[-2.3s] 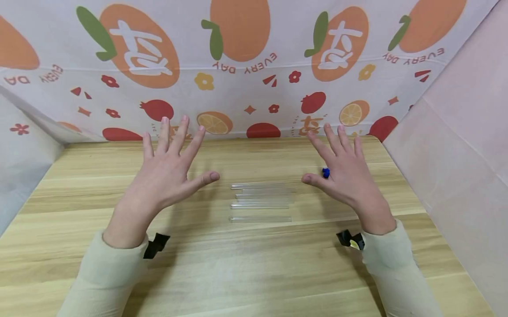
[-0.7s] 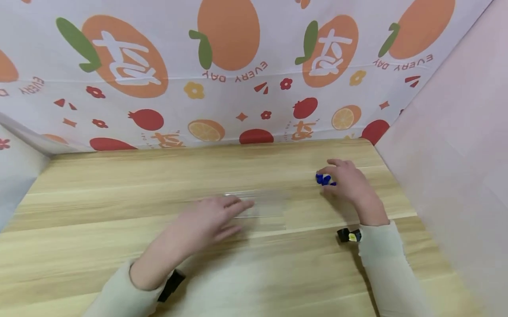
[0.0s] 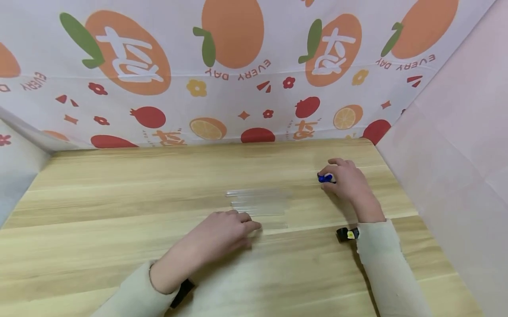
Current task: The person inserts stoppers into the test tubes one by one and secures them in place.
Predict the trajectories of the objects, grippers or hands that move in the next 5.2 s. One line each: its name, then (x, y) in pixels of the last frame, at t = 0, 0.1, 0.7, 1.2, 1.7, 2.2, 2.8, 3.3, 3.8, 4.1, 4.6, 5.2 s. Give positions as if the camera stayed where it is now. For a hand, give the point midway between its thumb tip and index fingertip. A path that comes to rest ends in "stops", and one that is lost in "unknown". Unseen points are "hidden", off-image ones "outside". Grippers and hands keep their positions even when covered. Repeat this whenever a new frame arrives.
clear test tube: (258, 226) (258, 226) (259, 225) (259, 225) (258, 225) (253, 232) (245, 210) (256, 190) (258, 187) (262, 192) stops
blue stopper: hidden hidden (324, 178) (324, 177) (322, 171) (318, 166) (301, 150) (295, 152) (288, 153) (281, 156) (277, 157) (273, 160)
left hand: (242, 235) (242, 236) (240, 233) (238, 231) (235, 231) (227, 238) (237, 214) (245, 198) (252, 196) (254, 200) stops
right hand: (309, 180) (309, 180) (308, 179) (308, 180) (306, 173) (301, 168) (284, 148) (282, 148) (277, 149) (271, 152) (264, 157) (262, 158)

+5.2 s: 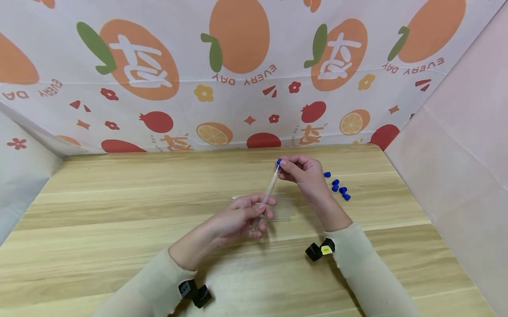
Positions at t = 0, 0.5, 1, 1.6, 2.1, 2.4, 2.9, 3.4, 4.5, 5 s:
clear test tube: (267, 197) (266, 197) (266, 198) (271, 195) (263, 200) (270, 198) (270, 200) (269, 198) (266, 184) (252, 179)
blue stopper: (279, 163) (278, 163) (280, 167) (286, 161) (277, 166) (283, 163) (277, 164) (278, 163) (288, 156) (263, 148)
left hand: (258, 205) (258, 204) (258, 204) (261, 198) (256, 201) (263, 203) (262, 212) (262, 203) (246, 196) (237, 185)
right hand: (268, 161) (265, 163) (269, 170) (273, 158) (266, 164) (269, 159) (265, 160) (265, 159) (276, 152) (253, 157)

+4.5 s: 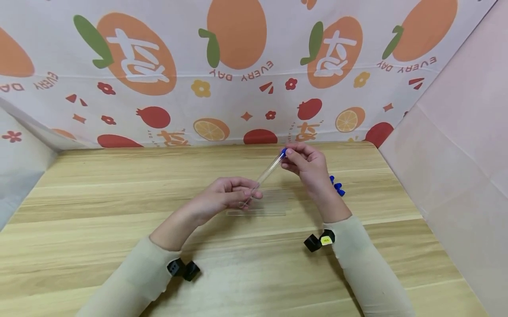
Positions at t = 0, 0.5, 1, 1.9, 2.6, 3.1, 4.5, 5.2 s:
clear test tube: (262, 180) (249, 175) (234, 166) (229, 170) stops
blue stopper: (284, 152) (260, 144) (242, 139) (229, 145) (224, 148) stops
left hand: (242, 191) (233, 180) (220, 171) (210, 168) (207, 165) (206, 161) (248, 189) (250, 184)
right hand: (272, 148) (250, 152) (230, 153) (219, 158) (218, 159) (243, 152) (308, 170) (308, 169)

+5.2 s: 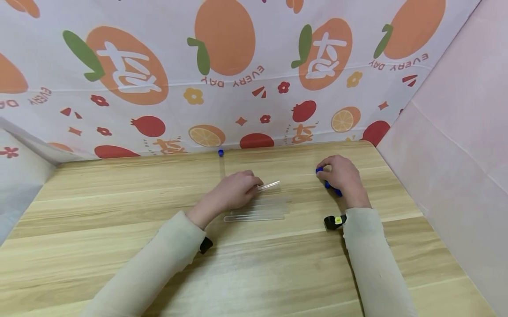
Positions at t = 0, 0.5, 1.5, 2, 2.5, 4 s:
clear test tube: (255, 189) (245, 189) (254, 193) (256, 196) (260, 195) (261, 200)
blue stopper: (319, 170) (314, 161) (281, 153) (274, 158) (272, 156) (268, 163)
left hand: (247, 188) (246, 179) (248, 185) (251, 188) (254, 187) (257, 200)
right hand: (305, 171) (300, 162) (271, 154) (264, 157) (258, 157) (258, 162)

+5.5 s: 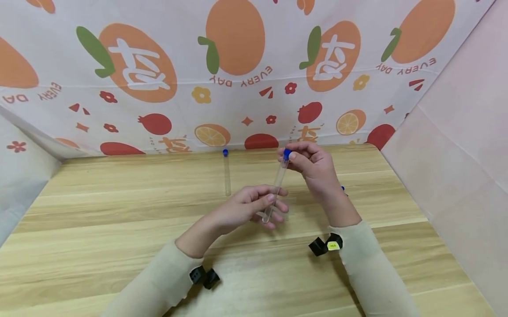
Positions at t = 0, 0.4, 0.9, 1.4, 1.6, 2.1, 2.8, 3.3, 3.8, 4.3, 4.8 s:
clear test tube: (275, 190) (271, 189) (274, 188) (279, 189) (278, 188) (276, 181) (278, 182) (277, 178) (280, 188) (280, 182) (257, 175)
blue stopper: (287, 154) (283, 155) (286, 153) (288, 153) (289, 153) (292, 146) (295, 148) (294, 147) (294, 152) (293, 146) (263, 144)
left hand: (268, 194) (264, 197) (268, 196) (272, 203) (270, 203) (267, 195) (269, 192) (268, 190) (271, 201) (268, 190) (248, 181)
right hand: (274, 152) (271, 153) (271, 152) (274, 151) (276, 150) (278, 146) (281, 148) (279, 148) (283, 152) (279, 145) (252, 161)

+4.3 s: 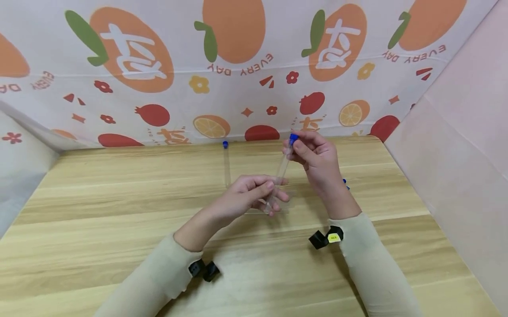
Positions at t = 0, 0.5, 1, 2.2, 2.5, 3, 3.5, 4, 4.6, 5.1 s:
clear test tube: (280, 176) (257, 169) (243, 167) (229, 165) (229, 166) (234, 165) stops
blue stopper: (294, 138) (264, 136) (241, 139) (227, 144) (226, 144) (232, 144) stops
left hand: (268, 184) (247, 174) (231, 165) (222, 156) (210, 146) (203, 141) (207, 145) (235, 169) (251, 208) (250, 213)
right hand: (279, 138) (252, 154) (230, 161) (220, 160) (217, 162) (219, 160) (225, 160) (266, 148) (316, 161) (317, 178)

